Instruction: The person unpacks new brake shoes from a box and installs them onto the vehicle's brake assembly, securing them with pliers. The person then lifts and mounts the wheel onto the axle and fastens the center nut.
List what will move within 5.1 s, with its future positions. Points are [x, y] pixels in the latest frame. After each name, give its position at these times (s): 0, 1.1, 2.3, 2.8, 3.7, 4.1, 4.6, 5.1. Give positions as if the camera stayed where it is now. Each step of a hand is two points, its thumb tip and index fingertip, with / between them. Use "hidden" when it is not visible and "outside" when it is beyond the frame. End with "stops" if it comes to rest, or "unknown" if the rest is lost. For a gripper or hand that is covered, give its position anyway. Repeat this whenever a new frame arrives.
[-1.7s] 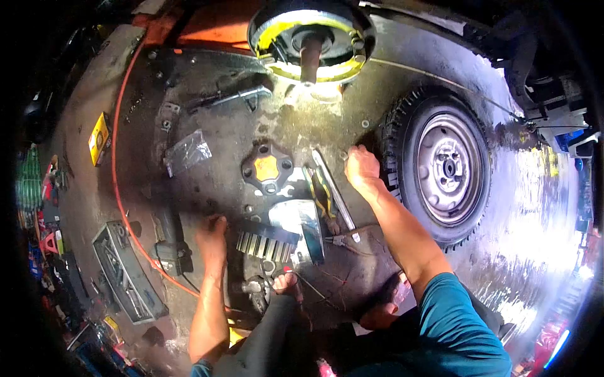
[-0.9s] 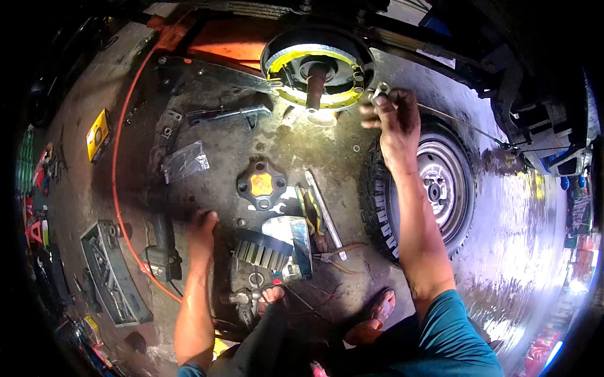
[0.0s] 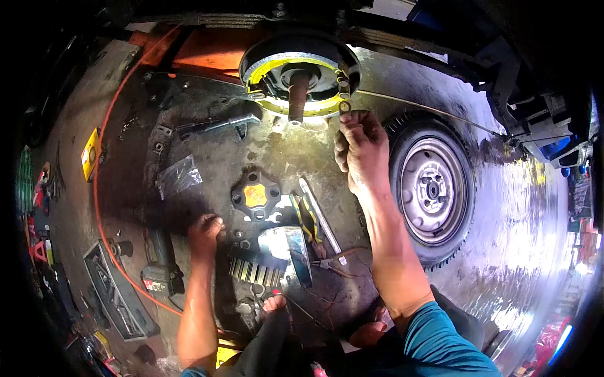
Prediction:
small metal bracket with ring hole: [344, 107] [335, 196] [335, 196] [335, 196] [335, 196] [335, 196] [332, 193] [339, 131]
long flat metal bar: [322, 219] [318, 213] [372, 144] [356, 154] [374, 150] [343, 246] [367, 263] [367, 263]
left hand: [218, 221]/[218, 217] [225, 230]/[226, 227] [190, 223]/[187, 217] [205, 235]/[205, 231] [205, 237]/[205, 234] [213, 239]/[214, 236] [218, 235]/[218, 232] [215, 232]/[216, 229]
right hand: [345, 113]/[344, 121] [329, 234]/[333, 225] [388, 151]/[385, 138] [383, 161]/[384, 148] [394, 169]/[400, 154] [349, 252]/[351, 241] [333, 195]/[337, 190] [342, 135]/[345, 132]

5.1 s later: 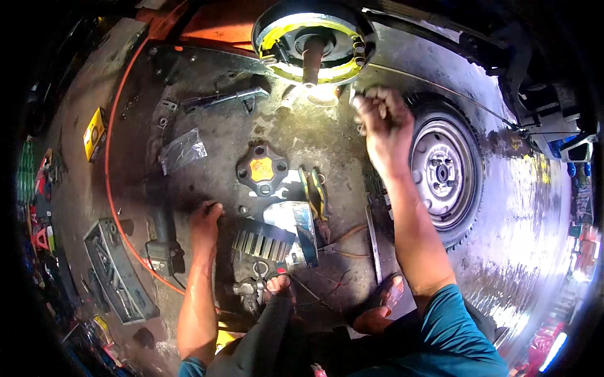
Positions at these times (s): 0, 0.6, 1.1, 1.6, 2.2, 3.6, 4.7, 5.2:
small metal bracket with ring hole: [355, 96] [359, 53] stops
left hand: [218, 207]/[220, 204] [221, 208]/[221, 206] [223, 211]/[224, 208] [222, 208]/[222, 207] [228, 203]/[228, 200] outside [546, 329]/[551, 331] [549, 313]/[552, 322]
right hand: [357, 102]/[360, 100] [360, 56]/[363, 56] [361, 55]/[364, 58] [359, 55]/[370, 43] [361, 54]/[364, 29] [405, 141]/[409, 138] [377, 183]/[377, 183] [417, 201]/[415, 201]

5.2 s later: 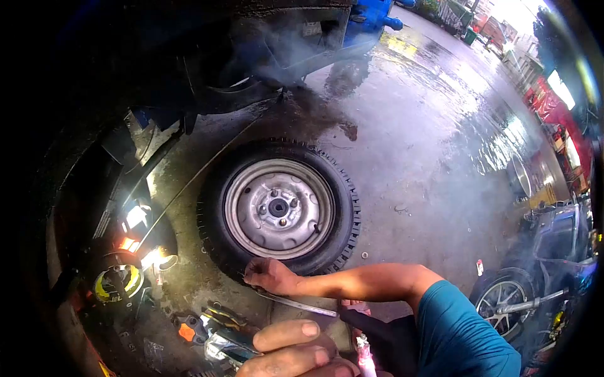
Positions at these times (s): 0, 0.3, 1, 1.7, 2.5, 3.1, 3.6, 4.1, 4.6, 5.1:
rusty long-nose pliers: [272, 332] [272, 332] [272, 332] [283, 338] [177, 293] [174, 330] [186, 335] [182, 328] stops
left hand: [378, 342]/outside [171, 308]/[147, 288] [214, 282]/[212, 279] [265, 320]/[260, 318] [194, 329]/[197, 320] [193, 362]/[182, 352] [205, 363]/[199, 344] [202, 360]/[196, 338] stops
right hand: [247, 279]/[248, 278] [253, 284]/[255, 281] [260, 260]/[262, 264] [238, 261]/[240, 263] [162, 255]/[154, 261] [156, 315]/[157, 313] [165, 293]/[167, 291] [168, 294]/[168, 292] stops

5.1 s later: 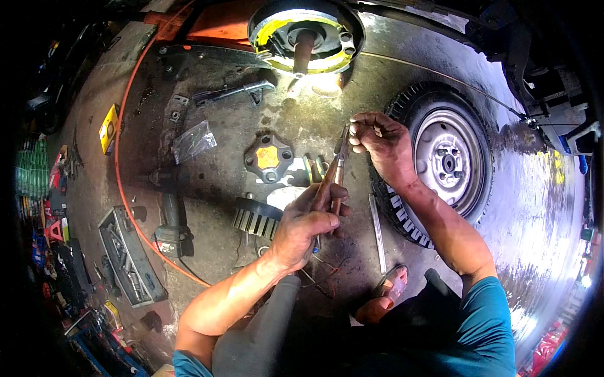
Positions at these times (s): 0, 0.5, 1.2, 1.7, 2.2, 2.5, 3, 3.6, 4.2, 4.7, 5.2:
rusty long-nose pliers: [337, 165] [338, 167] [340, 168] [340, 170] [341, 158] [343, 149] [340, 154] [344, 104] [336, 82] [340, 75] [339, 78]
tiny metal circlip: [349, 123] [350, 127] [353, 128] [353, 130] [352, 117] [355, 108] [354, 111] [355, 67] [347, 40] [346, 36] hidden
left hand: [332, 221]/[342, 190] [332, 219]/[341, 186] [331, 216]/[340, 191] [336, 219]/[344, 192] [345, 208]/[350, 181] [345, 206]/[347, 172] [344, 208]/[348, 177] [340, 160]/[351, 134] [347, 127]/[350, 114] [352, 119]/[352, 106] [321, 114]/[338, 103]
right hand: [357, 127]/[352, 122] [357, 131]/[351, 126] [362, 133]/[356, 126] [361, 135]/[356, 127] [363, 124]/[356, 117] [363, 110]/[358, 107] [362, 114]/[357, 109] [362, 74]/[360, 66] [352, 42]/[354, 38] [353, 42]/[354, 39] [363, 48]/[362, 47]

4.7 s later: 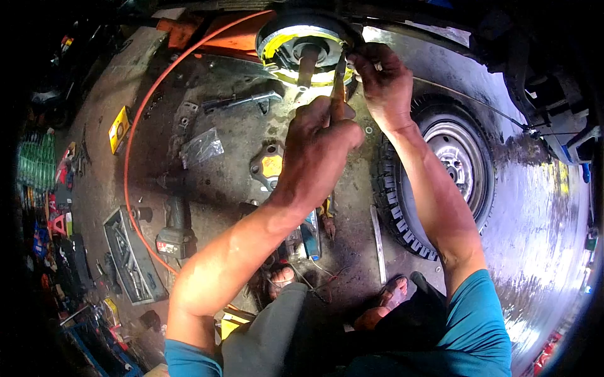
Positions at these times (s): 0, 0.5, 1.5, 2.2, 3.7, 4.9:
rusty long-nose pliers: [339, 90] [337, 92] [340, 98] [287, 106] [337, 159] [329, 158]
tiny metal circlip: [345, 52] hidden hidden hidden [345, 121] [339, 122]
left hand: [349, 131]/[350, 119] [319, 127]/[336, 116] [353, 150]/[358, 159] [281, 176]/[298, 150] [336, 213]/[345, 202] [332, 209]/[340, 199]
right hand: [353, 57]/[355, 54] [363, 63]/[363, 62] [336, 115]/[328, 113] [341, 126]/[338, 124] [353, 119]/[350, 118] [347, 122]/[344, 122]

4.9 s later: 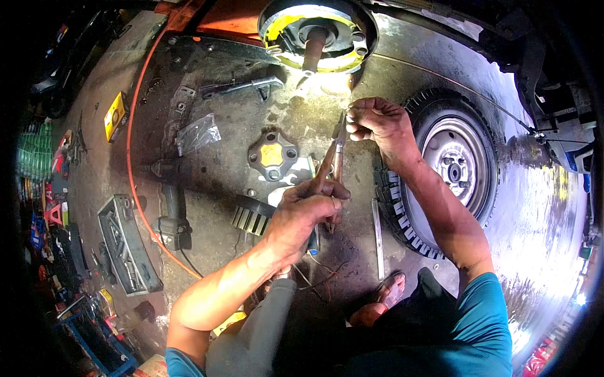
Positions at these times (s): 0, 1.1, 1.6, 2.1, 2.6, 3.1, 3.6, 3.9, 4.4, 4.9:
rusty long-nose pliers: [336, 151] [336, 149] [353, 98] [356, 95] [352, 98] [349, 222] [335, 232] [335, 232] hidden hidden
tiny metal circlip: [346, 111] [348, 109] [361, 58] [360, 52] hidden hidden hidden hidden hidden hidden
left hand: [337, 205]/[345, 195] [337, 195]/[346, 179] [357, 152]/[365, 136] [368, 141]/[365, 131] [361, 150]/[368, 138] [364, 230]/[355, 235] [364, 281]/[365, 265] [354, 298]/[367, 275] [258, 283]/[276, 228] [208, 156]/[195, 146]
right hand: [355, 112]/[351, 112] [358, 112]/[354, 106] [369, 65]/[368, 63] [364, 61]/[368, 58] [368, 61]/[367, 60] [338, 78]/[327, 89] [318, 41]/[300, 47] [319, 62]/[309, 44] [325, 43]/[303, 37] [325, 23]/[316, 41]

